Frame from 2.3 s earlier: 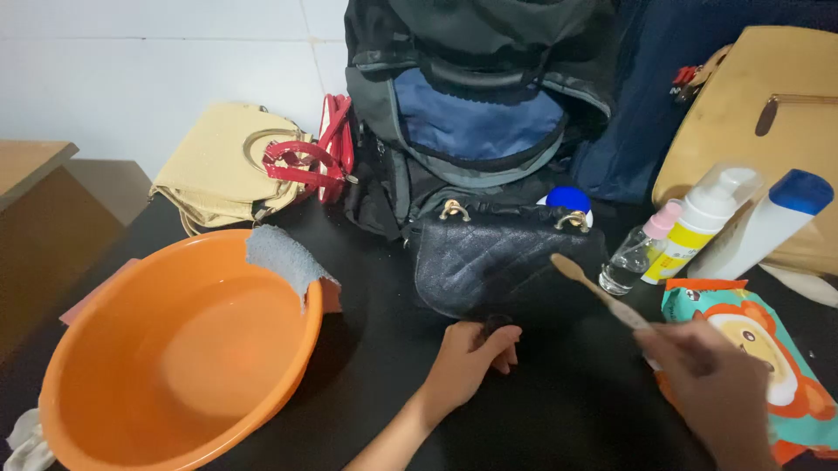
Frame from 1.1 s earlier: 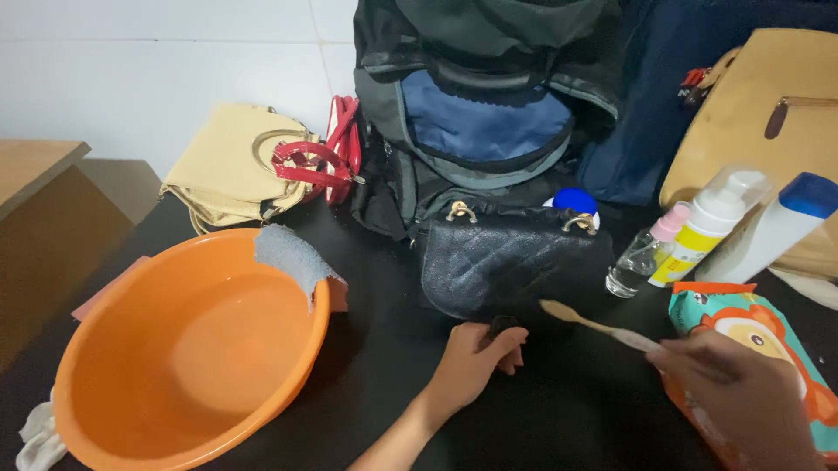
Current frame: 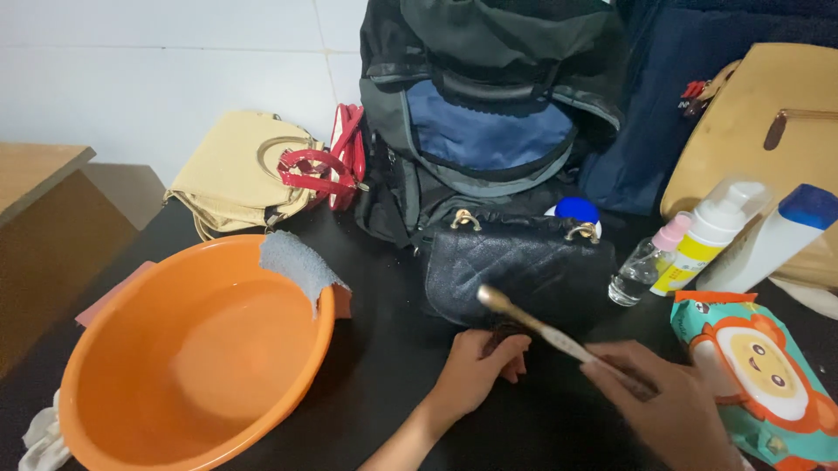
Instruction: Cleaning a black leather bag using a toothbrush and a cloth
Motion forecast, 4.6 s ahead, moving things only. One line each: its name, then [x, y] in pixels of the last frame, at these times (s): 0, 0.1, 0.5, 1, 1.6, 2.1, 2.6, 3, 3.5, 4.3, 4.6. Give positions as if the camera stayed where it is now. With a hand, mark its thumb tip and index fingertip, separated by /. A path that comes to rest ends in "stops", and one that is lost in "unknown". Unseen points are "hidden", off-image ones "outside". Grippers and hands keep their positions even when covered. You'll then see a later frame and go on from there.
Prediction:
toothbrush with white and beige handle: [560, 340] [554, 332] [582, 303] [540, 291] [525, 294] [512, 305] [516, 300] [535, 298] [550, 308] [546, 292] [550, 315]
right hand: [591, 374]/[587, 356] [584, 364]/[587, 344] [603, 343]/[615, 340] [559, 325]/[570, 318] [549, 331]/[558, 321] [537, 343]/[539, 328] [539, 340]/[540, 325] [563, 330]/[565, 317] [582, 344]/[583, 337] [574, 325]/[580, 318] [582, 352]/[580, 334]

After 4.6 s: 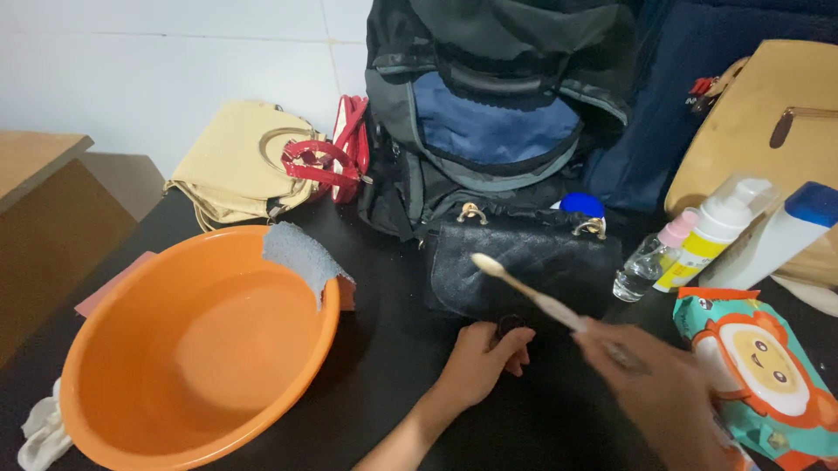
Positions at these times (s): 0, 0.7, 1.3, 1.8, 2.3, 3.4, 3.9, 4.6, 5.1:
toothbrush with white and beige handle: [555, 309] [538, 313] [621, 319] [625, 320] [628, 335] [645, 339] [637, 316] [586, 332] [621, 322]
right hand: [587, 347]/[586, 328] [570, 342]/[567, 330] [655, 352]/[659, 341] [657, 348]/[653, 328] [655, 355]/[660, 351] [667, 358]/[674, 363] [655, 337]/[664, 334] [605, 357]/[615, 359] [640, 346]/[633, 372]

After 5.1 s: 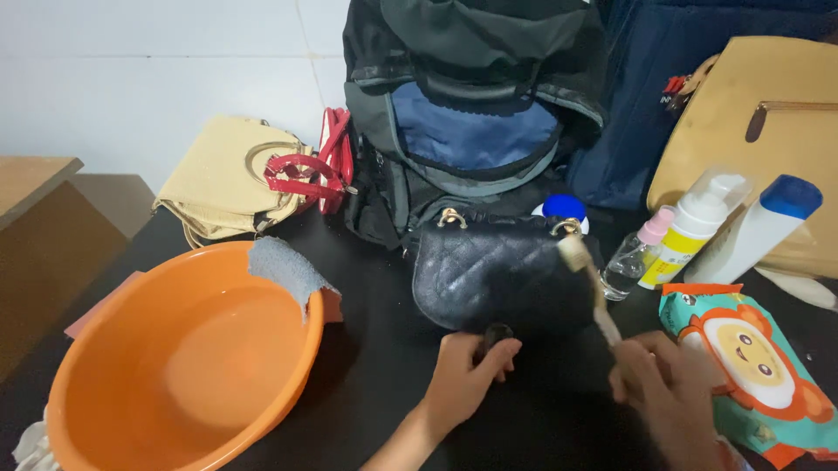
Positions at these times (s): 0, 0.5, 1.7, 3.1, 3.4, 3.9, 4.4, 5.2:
toothbrush with white and beige handle: [605, 319] [670, 300] [589, 342] [624, 351] [600, 341] [529, 352] [554, 332] [595, 318]
left hand: [515, 339]/[509, 373] [519, 354]/[519, 353] [517, 344]/[521, 347] [518, 347]/[522, 363] [517, 340]/[518, 360] [515, 340]/[520, 349] stops
right hand: [623, 343]/[618, 369] [652, 347]/[676, 311] [608, 363]/[616, 369] [651, 375]/[639, 381] [620, 361]/[625, 387] [548, 367]/[573, 391] [573, 356]/[602, 379] [610, 340]/[622, 368]

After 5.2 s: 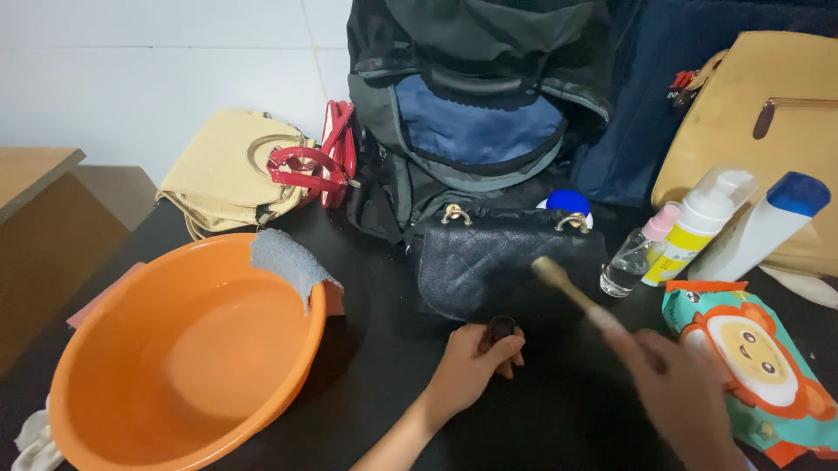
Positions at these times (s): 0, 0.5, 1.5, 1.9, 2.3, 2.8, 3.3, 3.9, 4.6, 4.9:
toothbrush with white and beige handle: [598, 315] [600, 315] [605, 316] [592, 308] [536, 295] [501, 316] [515, 325] [299, 355] [271, 333] [261, 362]
left hand: [519, 335]/[524, 348] [517, 337]/[522, 345] [519, 336]/[523, 347] [516, 331]/[517, 360] [518, 332]/[524, 348] [520, 335]/[519, 355] [520, 335]/[512, 360] [527, 333]/[520, 356] [520, 333]/[525, 342] [519, 332]/[520, 342]
right hand: [614, 337]/[624, 365] [617, 342]/[625, 361] [612, 350]/[626, 329] [609, 350]/[608, 306] [566, 339]/[550, 295] [540, 356]/[515, 313] [547, 358]/[501, 364] [347, 369]/[330, 355] [290, 330]/[292, 319] [278, 335]/[281, 337]

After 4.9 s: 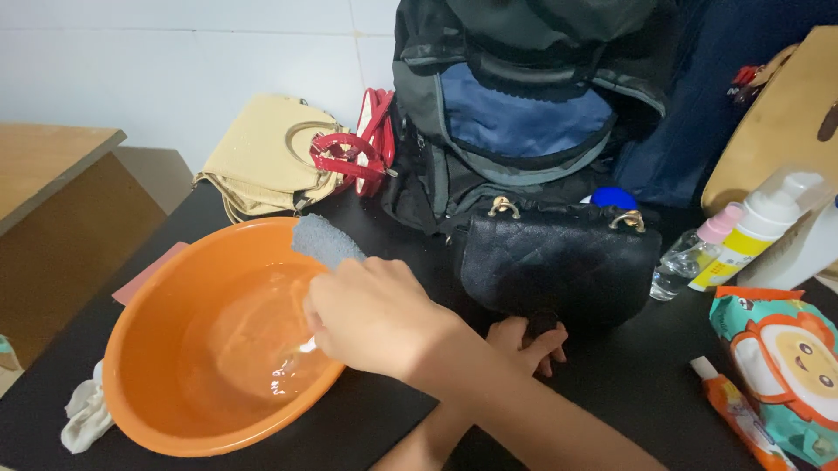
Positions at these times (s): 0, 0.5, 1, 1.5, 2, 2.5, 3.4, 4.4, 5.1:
toothbrush with white and beige handle: [309, 345] [318, 317] [314, 302] [340, 337] [361, 351] [392, 362] [647, 311] [647, 326] [653, 323]
left hand: [560, 331]/[560, 341] [559, 329]/[559, 348] [561, 328]/[563, 340] [565, 328]/[553, 359] [562, 331]/[553, 350] [570, 337]/[562, 360] [574, 336]/[566, 371] [571, 341]/[562, 372] [571, 344]/[562, 374]
right hand: [326, 320]/[327, 323] [354, 315]/[347, 322] [341, 315]/[337, 303] [388, 370]/[376, 345] [404, 387]/[392, 357] [437, 402]/[414, 361] [691, 356]/[683, 314] [693, 369]/[685, 332] [699, 369]/[686, 333]

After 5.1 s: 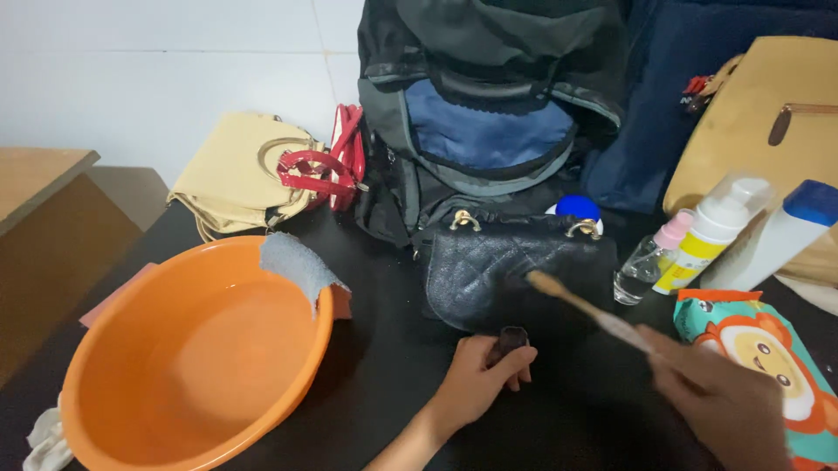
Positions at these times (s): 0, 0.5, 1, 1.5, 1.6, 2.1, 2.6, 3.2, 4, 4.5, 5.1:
toothbrush with white and beige handle: [613, 324] [594, 328] [590, 336] [596, 326] [613, 316] [602, 318] [621, 318] [623, 312] [621, 318] [647, 298] [602, 321]
right hand: [656, 368]/[644, 333] [633, 367]/[615, 340] [612, 343]/[636, 384] [606, 343]/[658, 375] [626, 343]/[657, 368] [609, 339]/[649, 372] [699, 368]/[631, 324] [631, 322]/[689, 377] [665, 353]/[643, 328] [669, 313]/[690, 340] [679, 359]/[620, 321]

